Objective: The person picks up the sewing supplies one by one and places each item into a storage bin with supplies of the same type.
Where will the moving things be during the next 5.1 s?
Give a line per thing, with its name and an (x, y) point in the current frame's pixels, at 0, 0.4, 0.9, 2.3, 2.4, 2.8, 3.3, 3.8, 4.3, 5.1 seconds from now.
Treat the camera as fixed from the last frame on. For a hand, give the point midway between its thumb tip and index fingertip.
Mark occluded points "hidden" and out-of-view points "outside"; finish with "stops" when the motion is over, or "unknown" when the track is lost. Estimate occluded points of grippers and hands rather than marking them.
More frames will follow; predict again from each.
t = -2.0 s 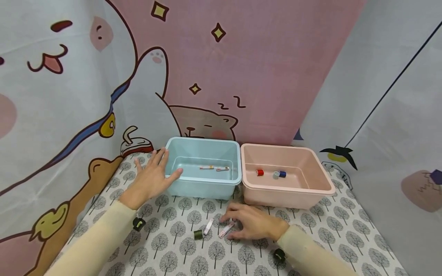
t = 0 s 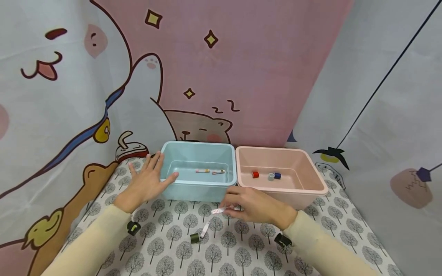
pink sewing clip: (218, 211) (217, 191) (210, 173) (184, 146) (185, 153) (186, 172) stops
right hand: (228, 213) (227, 193) (219, 175) (192, 145) (193, 145) (198, 148) (198, 156) (201, 174) (202, 194) (206, 220)

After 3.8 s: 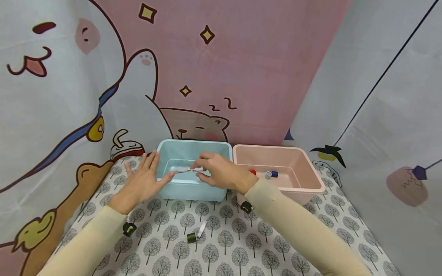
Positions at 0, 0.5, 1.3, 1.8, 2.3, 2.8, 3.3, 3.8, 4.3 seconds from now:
right hand: (198, 174) (199, 193) (202, 220) (204, 230) (204, 234) (204, 234) (207, 234) (208, 234) (209, 229)

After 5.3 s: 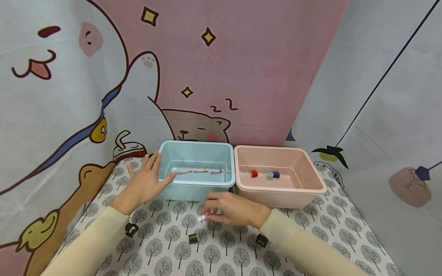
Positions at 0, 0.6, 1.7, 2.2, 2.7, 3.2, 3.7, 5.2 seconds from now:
white and pink sewing clip: (204, 216) (202, 210) (201, 186) (198, 173) (197, 162) (198, 156) (197, 152) (202, 171)
right hand: (209, 220) (207, 214) (208, 189) (205, 175) (203, 164) (202, 158) (202, 154) (212, 161)

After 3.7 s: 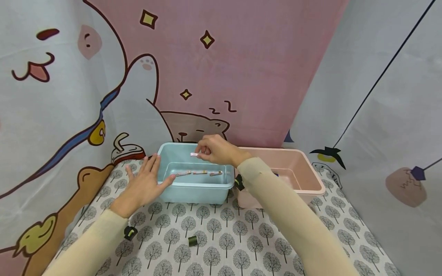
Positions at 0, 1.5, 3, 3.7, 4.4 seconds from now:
white and pink sewing clip: (196, 154) (201, 173) stops
right hand: (201, 156) (211, 162) (210, 191) (206, 211) (201, 230)

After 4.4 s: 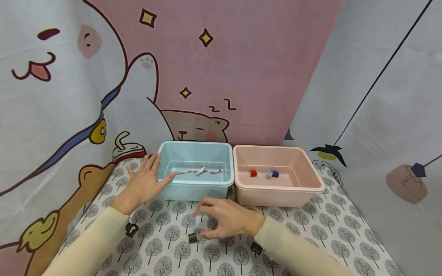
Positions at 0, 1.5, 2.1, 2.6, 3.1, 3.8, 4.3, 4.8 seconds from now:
dark green thread spool: (193, 238) (193, 237) (195, 233) (198, 228) (203, 221) (210, 212) (216, 203) (226, 192)
right hand: (201, 227) (194, 242) (196, 238) (200, 232) (205, 225) (210, 216) (217, 207) (227, 195)

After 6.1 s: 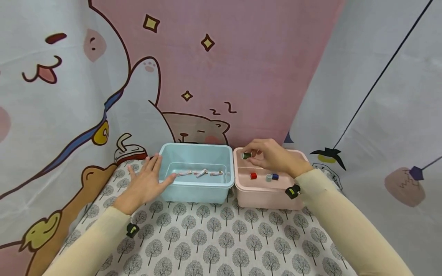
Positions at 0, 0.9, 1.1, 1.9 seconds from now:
dark green thread spool: (247, 155) (249, 151) (248, 158) (247, 178)

